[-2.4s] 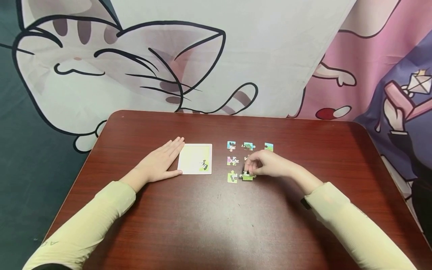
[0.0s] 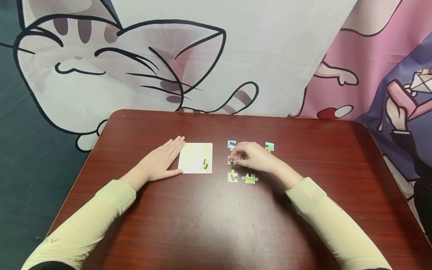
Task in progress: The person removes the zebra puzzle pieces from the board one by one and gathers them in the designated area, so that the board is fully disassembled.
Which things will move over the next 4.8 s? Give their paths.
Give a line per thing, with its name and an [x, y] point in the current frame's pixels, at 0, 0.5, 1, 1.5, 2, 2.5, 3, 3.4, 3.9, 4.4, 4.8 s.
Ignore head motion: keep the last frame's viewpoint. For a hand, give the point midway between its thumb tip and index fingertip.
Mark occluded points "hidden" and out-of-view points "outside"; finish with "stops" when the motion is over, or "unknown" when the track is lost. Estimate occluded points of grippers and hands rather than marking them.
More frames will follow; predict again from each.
green puzzle corner piece with black and white markings: [205, 164] [205, 164] [205, 164] [205, 164] [205, 164] [205, 164] [205, 164] [212, 160] [238, 165] [267, 175] [274, 181]
right hand: [232, 162] [217, 159] [208, 161] [203, 164] [203, 165] [203, 165] [202, 161] [212, 156] [240, 162] [268, 172] [275, 179]

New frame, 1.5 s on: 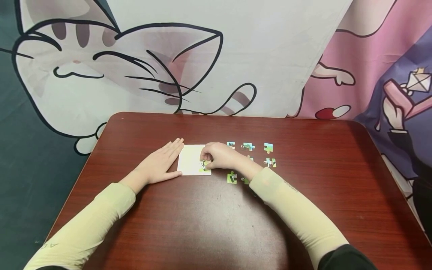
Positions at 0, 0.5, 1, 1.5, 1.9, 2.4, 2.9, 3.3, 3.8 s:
green puzzle corner piece with black and white markings: [204, 166] [204, 165] [204, 165] [204, 165] [211, 161] [237, 166] [266, 175] [273, 182] hidden
right hand: [203, 166] [202, 166] [202, 166] [201, 162] [211, 158] [238, 163] [266, 173] [273, 179] unknown

